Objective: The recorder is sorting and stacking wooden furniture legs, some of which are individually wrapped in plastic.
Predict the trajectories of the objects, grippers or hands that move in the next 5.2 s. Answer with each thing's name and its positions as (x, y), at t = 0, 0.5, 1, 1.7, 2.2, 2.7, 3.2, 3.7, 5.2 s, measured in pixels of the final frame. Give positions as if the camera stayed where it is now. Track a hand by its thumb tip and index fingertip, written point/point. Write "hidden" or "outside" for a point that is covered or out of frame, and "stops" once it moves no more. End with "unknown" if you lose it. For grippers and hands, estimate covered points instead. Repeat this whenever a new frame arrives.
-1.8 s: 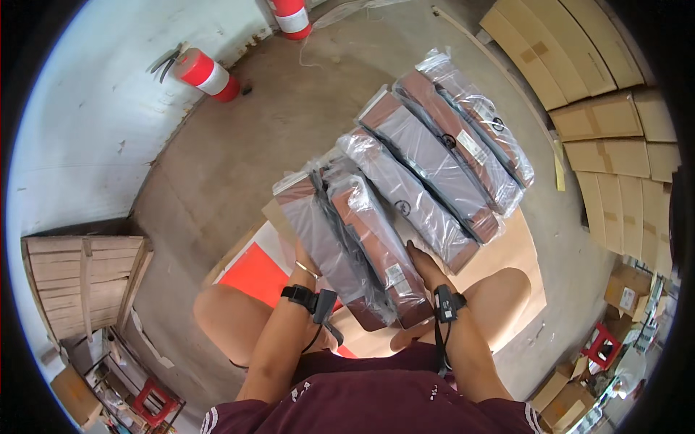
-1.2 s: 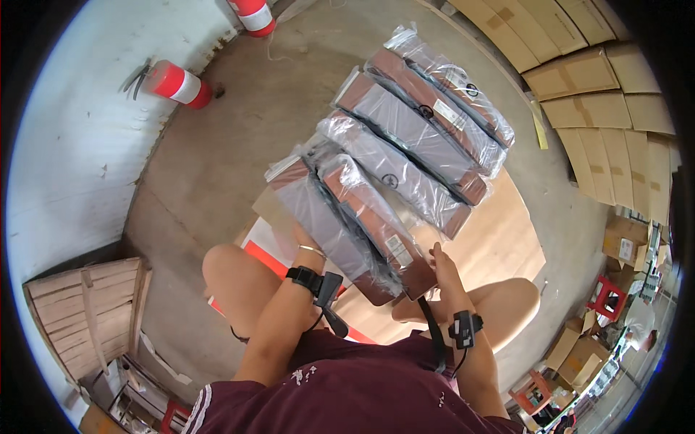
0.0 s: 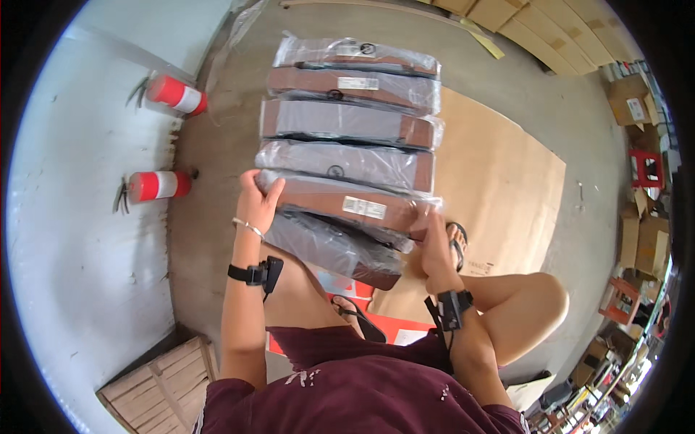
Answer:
plastic-wrapped brown wooden legs with barcode label: (347, 202) (354, 212) (350, 214) (340, 213) (337, 199) (339, 199) (342, 188) (353, 180) (352, 181)
left hand: (281, 181)/(260, 173) (285, 186)/(280, 189) (284, 190)/(280, 186) (270, 182)/(277, 182) (269, 184)/(276, 176) (251, 157)/(264, 159) (279, 165)/(280, 161) (280, 193)/(280, 165) (293, 188)/(294, 152)
right hand: (431, 209)/(423, 211) (444, 219)/(422, 216) (446, 220)/(425, 221) (442, 200)/(408, 200) (447, 191)/(412, 195) (445, 192)/(415, 193) (391, 224)/(420, 180) (414, 216)/(441, 178) (414, 228)/(420, 192)

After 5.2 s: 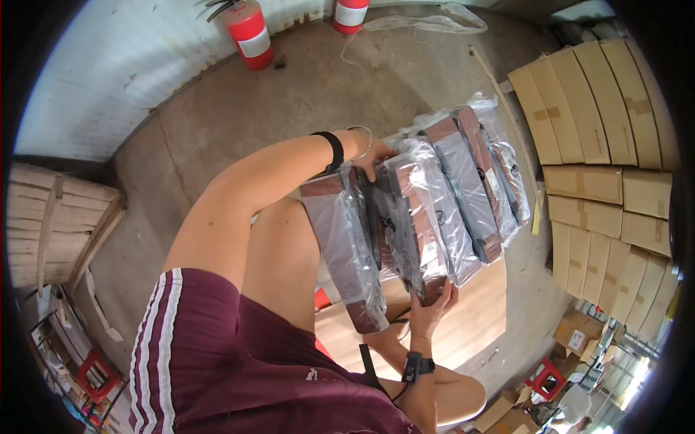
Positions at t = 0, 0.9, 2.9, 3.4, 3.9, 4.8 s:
plastic-wrapped brown wooden legs with barcode label: (416, 226) (406, 231) (385, 243) (401, 235) (379, 230) (384, 230)
plastic-wrapped wooden legs with grey sleeve: (343, 247) (343, 247) (343, 247) (343, 247) (343, 247) (366, 251)
left hand: (370, 180)/(395, 156) (374, 161)/(379, 160) (372, 194)/(378, 145) (395, 160)/(393, 135) (344, 154)/(326, 168) (321, 141)/(331, 174)
right hand: (416, 294)/(450, 278) (398, 301)/(403, 286) (408, 301)/(400, 286) (436, 299)/(415, 286) (417, 302)/(408, 290) (409, 289)/(396, 279)

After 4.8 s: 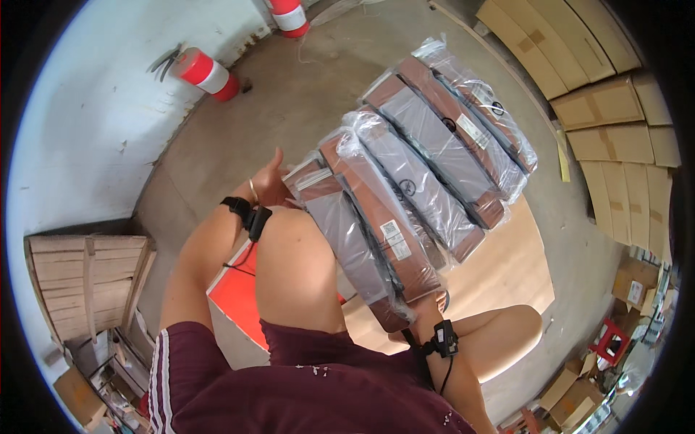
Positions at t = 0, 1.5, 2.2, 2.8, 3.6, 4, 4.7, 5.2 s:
plastic-wrapped brown wooden legs with barcode label: (380, 217) (355, 201) (387, 182) (424, 178) (460, 179) (474, 210) (448, 183) (437, 171)
plastic-wrapped wooden legs with grey sleeve: (347, 244) (352, 238) (331, 231) (318, 236) (313, 241) (306, 233) stops
left hand: (280, 151)/(306, 178) (352, 233)/(357, 231) (278, 161)/(291, 153) (293, 161)/(309, 165) (293, 157)/(307, 156) (280, 163)/(291, 165) (397, 254)/(404, 225) (372, 241)/(360, 214)
right hand: (421, 273)/(406, 265) (442, 252)/(424, 252) (369, 221)/(388, 179) (400, 201)/(417, 166) (457, 185)/(449, 158) (484, 170)/(429, 156) (459, 160)/(434, 150) (416, 224)/(441, 169)

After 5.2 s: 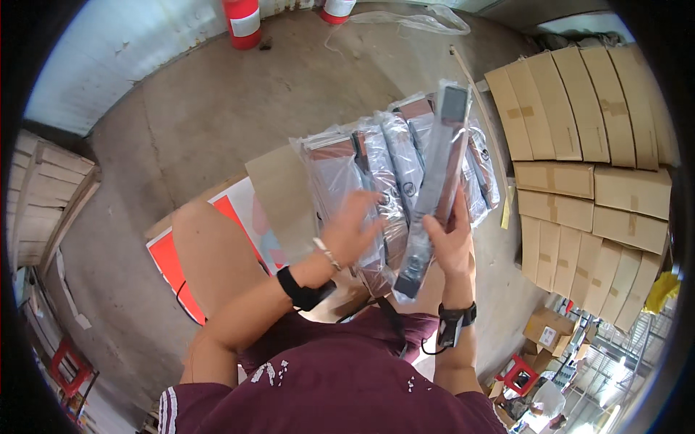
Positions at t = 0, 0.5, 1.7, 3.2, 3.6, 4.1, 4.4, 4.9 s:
plastic-wrapped brown wooden legs with barcode label: (437, 184) (394, 187) (421, 181) (378, 206) stops
plastic-wrapped wooden legs with grey sleeve: (339, 190) (349, 209) (387, 210) (348, 228) stops
left hand: (380, 223)/(373, 197) (320, 164)/(299, 165) (353, 206)/(344, 203) (306, 194)/(330, 198) (315, 205)/(338, 210) (316, 201)/(338, 205) (372, 144)/(354, 112) (430, 205)/(450, 175)
right hand: (428, 218)/(456, 183) (391, 225)/(406, 190) (414, 217)/(449, 189) (385, 271)/(366, 259) (397, 270)/(379, 259) (407, 260)/(392, 251) (431, 237)/(417, 224) (404, 220)/(388, 213)

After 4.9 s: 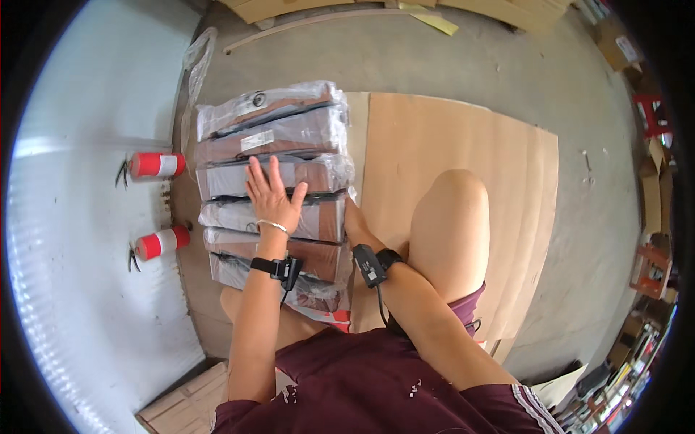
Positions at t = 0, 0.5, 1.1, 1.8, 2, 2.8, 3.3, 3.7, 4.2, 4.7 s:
plastic-wrapped wooden legs with grey sleeve: (274, 177) (294, 173) (289, 173) (287, 176) (282, 175) (263, 176) (256, 174) (264, 169) (264, 170) (273, 168)
left hand: (309, 184)/(276, 156) (291, 183)/(267, 157) (293, 183)/(262, 160) (289, 185)/(262, 161) (294, 184)/(264, 159) (314, 177)/(280, 153) (313, 169)/(280, 148) (293, 176)/(257, 157) (217, 208)/(203, 211) (227, 173)/(217, 177)
right hand: (348, 192)/(345, 195) (344, 189)/(348, 163) (342, 179)/(341, 167) (339, 181)/(345, 173) (346, 179)/(346, 171) (327, 160)/(364, 135) (327, 172)/(350, 152) (329, 167)/(357, 141) (334, 165)/(360, 149) (347, 162)/(371, 150)

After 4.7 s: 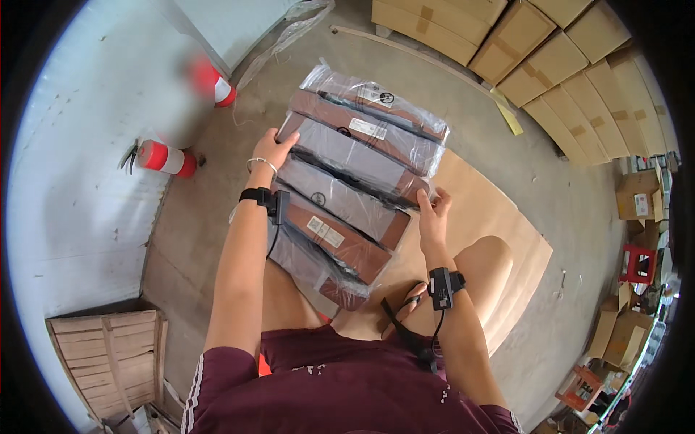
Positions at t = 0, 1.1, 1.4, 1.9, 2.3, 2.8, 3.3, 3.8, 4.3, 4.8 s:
plastic-wrapped wooden legs with grey sleeve: (354, 158) (353, 164) (346, 165) (346, 165) (346, 165) (346, 165) (345, 182) (335, 174) stops
left hand: (296, 134)/(277, 131) (289, 133)/(268, 126) (251, 140)/(245, 138) (209, 200)/(232, 207) (280, 268)/(298, 266) (265, 241)/(246, 220) (374, 220)/(400, 169) (363, 201)/(391, 161) (352, 194)/(391, 155) (365, 188)/(386, 159)
right hand: (419, 191)/(434, 192) (422, 187)/(433, 189) (438, 198)/(432, 206) (415, 207)/(391, 207) (499, 204)/(484, 192) (411, 222)/(415, 211) (380, 213)/(394, 194) (386, 216)/(399, 195) (383, 212)/(394, 195) (387, 208)/(394, 205)

